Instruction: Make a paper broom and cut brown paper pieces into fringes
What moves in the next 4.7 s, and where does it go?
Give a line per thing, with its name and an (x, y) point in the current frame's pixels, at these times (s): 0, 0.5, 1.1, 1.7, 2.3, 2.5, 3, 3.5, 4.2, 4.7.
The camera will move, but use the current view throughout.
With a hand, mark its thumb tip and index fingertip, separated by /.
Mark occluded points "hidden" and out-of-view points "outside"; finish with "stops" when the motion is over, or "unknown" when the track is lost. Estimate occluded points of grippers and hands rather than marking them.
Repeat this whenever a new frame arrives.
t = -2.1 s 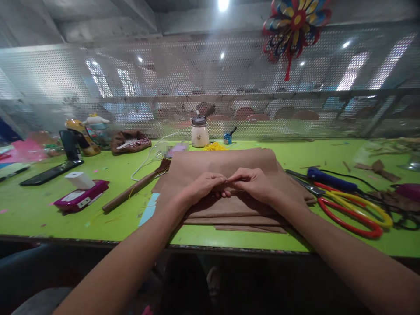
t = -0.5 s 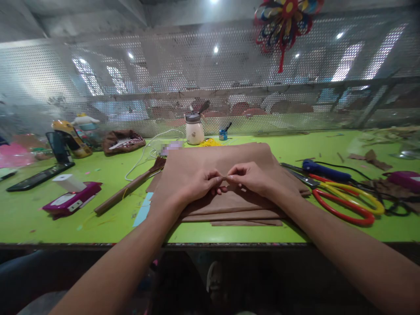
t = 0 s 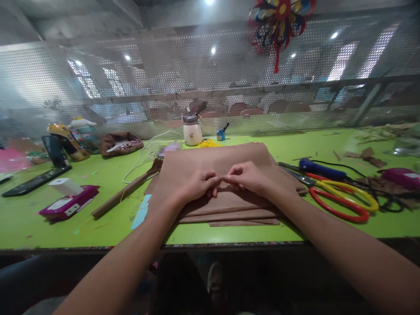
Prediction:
right hand: (224, 178)/(231, 184) (227, 176)/(233, 179) (228, 173)/(233, 178) (228, 185)/(221, 181) (223, 185)/(222, 187) (225, 183)/(223, 180) (227, 183)/(222, 183) (225, 182)/(223, 181) (228, 179)/(226, 179) (230, 177)/(229, 176)

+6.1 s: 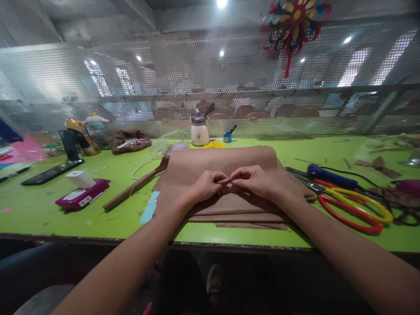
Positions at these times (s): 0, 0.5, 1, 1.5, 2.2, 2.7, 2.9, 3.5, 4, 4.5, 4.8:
left hand: (225, 187)/(230, 186) (227, 179)/(230, 188) (229, 181)/(232, 187) (229, 181)/(231, 187) (229, 179)/(234, 187) (231, 184)/(232, 188) stops

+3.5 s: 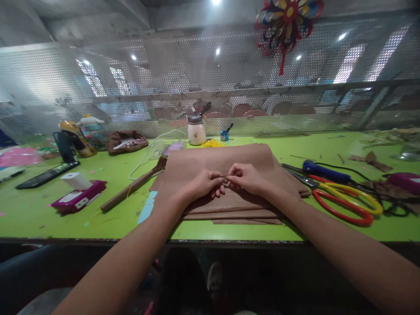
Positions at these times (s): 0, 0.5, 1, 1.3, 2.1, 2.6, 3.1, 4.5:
left hand: (227, 180)/(226, 187) (226, 179)/(225, 188) (227, 179)/(225, 187) (228, 179)/(226, 185) (224, 177)/(223, 180) (225, 178)/(226, 179) (224, 174)/(225, 179) (224, 172)/(224, 173)
right hand: (226, 178)/(231, 179) (225, 179)/(230, 183) (227, 177)/(230, 181) (228, 177)/(232, 182) (233, 176)/(227, 172) (237, 178)/(229, 166) (232, 177)/(232, 177) (227, 181)/(224, 185)

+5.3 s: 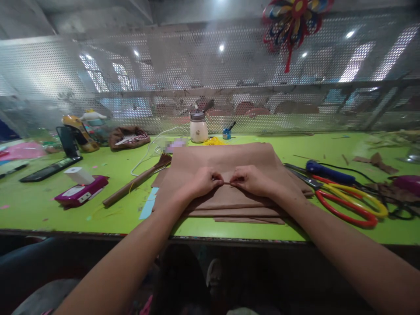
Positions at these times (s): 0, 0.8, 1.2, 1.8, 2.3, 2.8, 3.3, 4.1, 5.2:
right hand: (232, 182)/(231, 185) (235, 188)/(235, 190) (233, 181)/(233, 184) (233, 180)/(230, 181) (235, 179)/(237, 182) (239, 175)/(233, 169) (236, 176)/(232, 177) (234, 184)/(231, 187) (239, 184)/(239, 190)

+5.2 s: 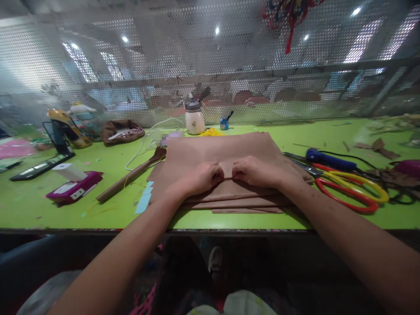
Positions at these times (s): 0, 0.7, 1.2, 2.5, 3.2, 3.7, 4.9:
narrow folded brown paper strip: (228, 178) (229, 176) (226, 173) (228, 170) (229, 162) (226, 160) (226, 164)
left hand: (221, 178)/(223, 181) (222, 175)/(220, 181) (225, 175)/(224, 180) (226, 174)/(222, 180) (225, 166)/(223, 177) (223, 163)/(220, 179) (227, 170)/(226, 176)
right hand: (236, 175)/(236, 181) (238, 176)/(240, 180) (234, 168)/(234, 171) (234, 167)/(239, 172) (236, 155)/(239, 162) (234, 158)/(233, 161) (228, 165)/(224, 167)

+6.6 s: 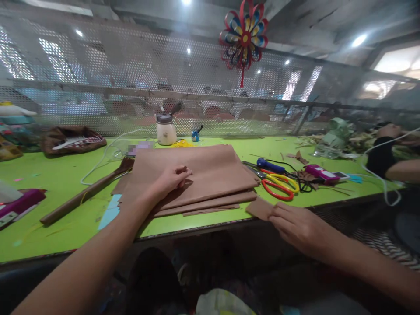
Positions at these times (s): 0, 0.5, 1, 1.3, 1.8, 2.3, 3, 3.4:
narrow folded brown paper strip: (184, 171) (170, 167) (167, 166) (173, 169) (172, 167) stops
small square brown paper piece: (261, 209) (210, 168) (187, 171) (192, 178) stops
left hand: (193, 172)/(191, 176) (182, 164)/(187, 170) (186, 168)/(183, 171) (190, 172)/(187, 174) (189, 171)/(188, 168) (186, 170)/(183, 170) stops
right hand: (279, 224)/(272, 227) (204, 163)/(206, 165) (198, 166)/(201, 168) (201, 164)/(202, 169) (197, 170)/(198, 170) (198, 169)/(199, 167) (202, 165)/(197, 160) (199, 168)/(198, 165)

